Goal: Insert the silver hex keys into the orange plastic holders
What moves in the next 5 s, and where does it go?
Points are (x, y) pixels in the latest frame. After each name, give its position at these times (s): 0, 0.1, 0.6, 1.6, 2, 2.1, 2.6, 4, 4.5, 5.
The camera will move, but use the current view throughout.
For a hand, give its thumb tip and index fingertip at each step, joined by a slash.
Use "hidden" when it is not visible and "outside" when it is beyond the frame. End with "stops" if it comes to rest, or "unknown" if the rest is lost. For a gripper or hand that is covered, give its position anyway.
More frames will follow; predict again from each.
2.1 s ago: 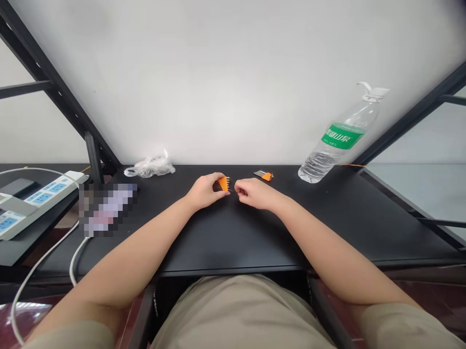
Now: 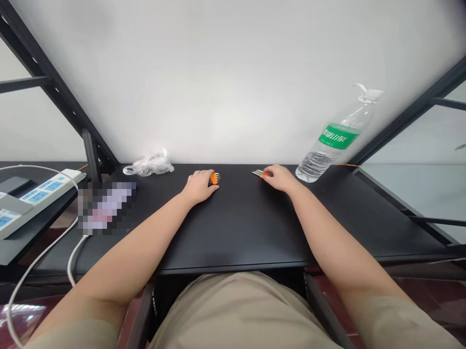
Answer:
hex key set in orange holder: (261, 174) (258, 177) (232, 185) (229, 193) (229, 193) (229, 193) (230, 195) (230, 195) (229, 193) (232, 189)
left hand: (218, 186)/(216, 174) (216, 185)/(214, 172) (215, 181)/(214, 178) (233, 197)/(227, 196) (233, 197)/(230, 195) (233, 197)/(231, 194) (233, 199)/(231, 194) (233, 198)/(229, 195) stops
right hand: (263, 177)/(263, 174) (258, 180)/(255, 176) (238, 188)/(237, 182) (230, 190)/(235, 193) (233, 189)/(233, 190) (233, 189)/(232, 190) (232, 188)/(237, 192) (233, 186)/(235, 184) (233, 187)/(234, 188) (236, 185)/(236, 188)

